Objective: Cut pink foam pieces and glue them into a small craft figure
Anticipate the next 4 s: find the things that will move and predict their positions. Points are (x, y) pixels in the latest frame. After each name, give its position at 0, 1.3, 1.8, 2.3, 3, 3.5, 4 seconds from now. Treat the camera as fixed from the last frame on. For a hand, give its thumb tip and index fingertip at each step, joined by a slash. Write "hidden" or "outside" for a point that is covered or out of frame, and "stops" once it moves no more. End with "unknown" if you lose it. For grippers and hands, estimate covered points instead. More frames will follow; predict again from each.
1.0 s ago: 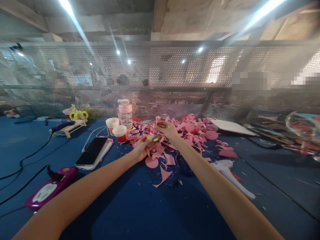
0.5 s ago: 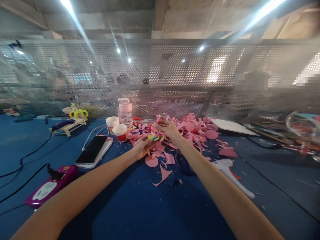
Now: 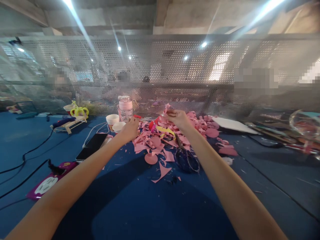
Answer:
pink foam spiral tree with yellow round base: hidden (137, 119) (137, 123) (143, 121) (152, 117) (136, 108) hidden
pink foam spiral tree with star top: (166, 114) (168, 112) (161, 117) (160, 116) (160, 118) hidden hidden
left hand: (139, 132)/(140, 122) (140, 122)/(139, 121) (141, 133)/(142, 129) unknown
right hand: (161, 116)/(163, 113) (163, 113)/(165, 112) (157, 119)/(159, 116) (155, 119)/(157, 115) (159, 112)/(159, 111) (157, 123)/(158, 119) (164, 130)/(162, 127)

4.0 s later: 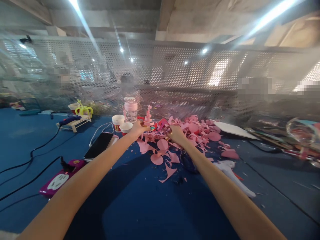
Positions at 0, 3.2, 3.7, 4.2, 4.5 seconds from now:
pink foam spiral tree with yellow round base: hidden (139, 136) (138, 137) (146, 120) (146, 114)
right hand: (168, 133)/(166, 129) (164, 126)/(160, 119) (158, 126)/(156, 125) (174, 126)/(177, 123) (170, 128)/(172, 126)

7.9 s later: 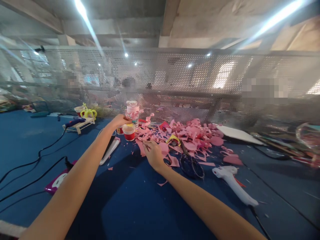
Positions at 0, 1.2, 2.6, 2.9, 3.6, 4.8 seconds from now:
pink foam spiral tree with yellow round base: hidden (114, 132) (122, 134) stops
pink foam spiral tree with star top: (147, 123) hidden hidden hidden (157, 113) (172, 123)
right hand: (144, 143)/(140, 143) (135, 152)/(131, 150) (166, 151)/(166, 147) (170, 145)/(167, 141) (179, 120)/(179, 117) (168, 118)/(168, 116)

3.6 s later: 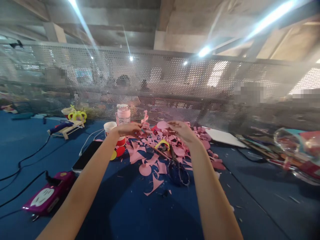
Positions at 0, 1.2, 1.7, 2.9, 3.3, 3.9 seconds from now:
pink foam spiral tree with star top: (145, 121) (159, 132) (160, 132) (160, 125) (168, 130) (168, 129)
left hand: (143, 132)/(148, 130) (152, 143)/(160, 130) (152, 147)/(163, 133) (149, 143)/(156, 134) (144, 168)/(150, 160) (149, 169)/(158, 156)
right hand: (168, 126)/(167, 124) (156, 126)/(156, 124) (157, 124)/(159, 125) (160, 126)/(162, 123) (170, 132)/(173, 130) (171, 132)/(173, 131)

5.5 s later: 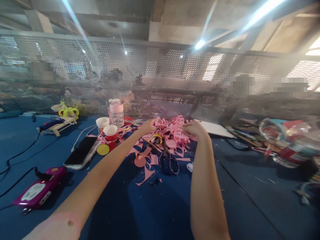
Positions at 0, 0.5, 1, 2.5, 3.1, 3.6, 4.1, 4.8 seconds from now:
pink foam spiral tree with star top: hidden hidden hidden (151, 104) (153, 96) (158, 99) (157, 105) (151, 108)
left hand: (153, 128)/(155, 121) (142, 125)/(144, 121) unknown

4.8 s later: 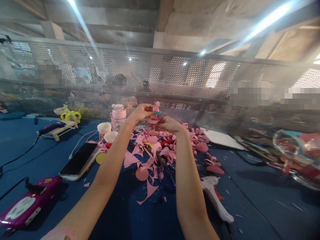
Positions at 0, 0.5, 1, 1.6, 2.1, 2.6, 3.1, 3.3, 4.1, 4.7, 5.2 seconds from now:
pink foam spiral tree with star top: (155, 115) (153, 116) (153, 116) (149, 117) (154, 111) (152, 112) (150, 113) (151, 112) (134, 114) (137, 116) (121, 116)
left hand: (158, 113)/(157, 110) (159, 108)/(156, 107) (157, 106)/(155, 106) (158, 112)/(156, 99) (155, 115)/(154, 107) (157, 110)/(154, 106) (159, 109)/(156, 107) (158, 110)/(156, 106) (135, 129)/(133, 123) (140, 131)/(137, 126) (120, 131)/(118, 125)
right hand: (155, 126)/(150, 122) (153, 126)/(149, 123) (159, 130)/(154, 122) (153, 134)/(150, 128) (154, 129)/(151, 125) (154, 130)/(150, 126) (153, 131)/(150, 127) (154, 130)/(150, 125) (132, 136)/(131, 131) (166, 152)/(165, 152) (159, 160)/(160, 162)

